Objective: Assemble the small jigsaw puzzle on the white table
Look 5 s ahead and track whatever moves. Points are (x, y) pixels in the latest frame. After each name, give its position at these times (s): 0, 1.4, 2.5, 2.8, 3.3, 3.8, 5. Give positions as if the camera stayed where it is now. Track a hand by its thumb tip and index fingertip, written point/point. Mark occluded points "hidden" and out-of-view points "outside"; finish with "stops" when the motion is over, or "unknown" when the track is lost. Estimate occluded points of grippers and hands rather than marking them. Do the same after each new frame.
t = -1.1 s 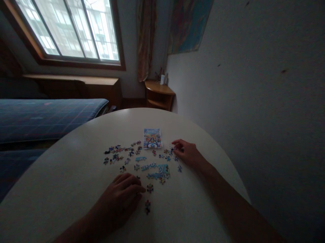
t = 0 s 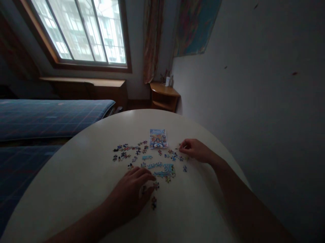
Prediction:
navy and white puzzle piece: (180, 146) (156, 166) (155, 165) (156, 166) (156, 167) (156, 168) (158, 169)
left hand: (151, 185)/(156, 183) (150, 165)/(150, 165) (152, 169)/(151, 165) (153, 170)/(152, 165) (153, 168)/(152, 165) (153, 170)/(152, 167) (152, 170)/(154, 166)
right hand: (180, 150)/(181, 150) (158, 163)/(157, 159) (156, 166)/(154, 163) (157, 165)/(155, 163) (156, 165)/(154, 163) (156, 166)/(155, 165) (158, 166)/(154, 160)

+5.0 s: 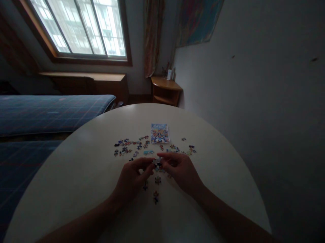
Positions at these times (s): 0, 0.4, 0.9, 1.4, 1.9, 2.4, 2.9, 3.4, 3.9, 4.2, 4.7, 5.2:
right hand: (160, 161)/(156, 155) (158, 164)/(158, 163) (158, 166)/(155, 161) (156, 163)/(156, 165) (157, 160)/(156, 166) (156, 163)/(156, 163) (156, 163)/(159, 168) (157, 164)/(159, 169) (157, 165)/(160, 170) (158, 162)/(159, 167) (158, 160)/(159, 166) (157, 160)/(158, 159)

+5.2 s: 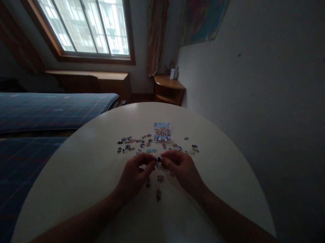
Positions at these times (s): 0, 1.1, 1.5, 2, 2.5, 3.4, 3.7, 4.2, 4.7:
navy and white puzzle piece: (160, 159) (160, 158) (160, 158) (160, 158) (161, 159) (172, 185) (173, 189) (172, 192) (172, 192)
navy and white puzzle piece: (156, 161) (156, 159) (156, 159) (156, 159) (157, 159) (167, 186) (166, 191) (167, 193) (166, 194)
left hand: (156, 162)/(155, 161) (154, 161)/(154, 158) (154, 160)/(154, 158) (154, 160)/(155, 158) (154, 160)/(156, 157) (162, 187)/(164, 186) (160, 189)/(164, 188) (162, 206)/(166, 205) (157, 201)/(163, 200)
right hand: (161, 159)/(161, 157) (157, 166)/(157, 156) (157, 165)/(157, 156) (159, 164)/(157, 156) (159, 166)/(157, 156) (172, 195)/(170, 182) (173, 199)/(170, 185) (175, 201)/(170, 190) (182, 195)/(171, 187)

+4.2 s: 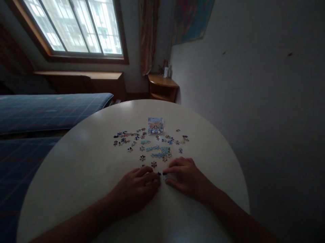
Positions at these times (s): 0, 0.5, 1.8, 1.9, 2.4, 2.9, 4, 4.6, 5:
light blue puzzle piece: (171, 142) (171, 142) (171, 142) (171, 142) (171, 142) (170, 142) (170, 141) (169, 171) (169, 173)
left hand: (155, 186)/(159, 185) (151, 182)/(156, 181) (149, 188)/(162, 178) (149, 189)/(161, 178) (149, 183)/(159, 177) (149, 184)/(159, 179) (149, 184)/(159, 180) (149, 193)/(166, 178) (150, 194)/(166, 178)
right hand: (167, 182)/(163, 174) (173, 177)/(163, 171) (165, 175)/(160, 173) (166, 174)/(162, 171) (173, 144)/(170, 139) (171, 145)/(168, 140) (172, 143)/(170, 143) (173, 171)/(169, 171) (173, 176)/(167, 169)

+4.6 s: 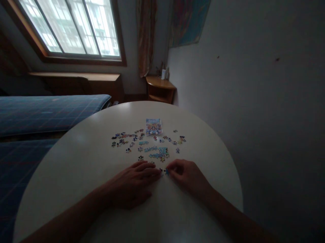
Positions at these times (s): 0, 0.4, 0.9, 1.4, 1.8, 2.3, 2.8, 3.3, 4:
light blue puzzle piece: (167, 171) (167, 173) (166, 172) (165, 173) (165, 172) (166, 178) (164, 184) stops
left hand: (148, 193)/(164, 177) (148, 193)/(164, 177) (148, 194)/(165, 177) (148, 195)/(165, 178) (148, 196)/(164, 178) (148, 194)/(164, 178) (148, 190)/(163, 175) (149, 184)/(157, 185) (150, 183)/(161, 177)
right hand: (170, 171)/(166, 170) (171, 176)/(165, 169) (169, 175)/(166, 171) (169, 176)/(166, 170) (169, 177)/(165, 170) (169, 183)/(167, 176) (167, 188)/(164, 183) (165, 187)/(163, 181) (165, 174)/(161, 170)

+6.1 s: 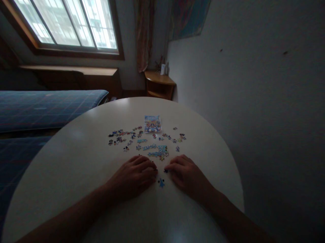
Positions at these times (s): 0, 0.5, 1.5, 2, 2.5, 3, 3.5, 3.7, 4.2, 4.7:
light blue puzzle piece: (161, 182) (163, 178) (160, 176) (161, 176) (161, 176) (160, 174) stops
left hand: (155, 178)/(159, 175) (155, 176)/(156, 179) (152, 174)/(157, 172) (151, 174)/(157, 171) (153, 174)/(157, 175) (153, 174)/(156, 175) (152, 174)/(157, 174) (149, 174)/(158, 175) (152, 177)/(159, 177) (151, 180)/(159, 180)
right hand: (172, 172)/(165, 170) (167, 177)/(164, 175) (166, 177)/(164, 174) (166, 178)/(164, 174) (166, 178)/(164, 173) (165, 176)/(163, 173) (165, 176)/(163, 172) (165, 175)/(163, 172) (169, 178)/(163, 170) (166, 178)/(162, 172)

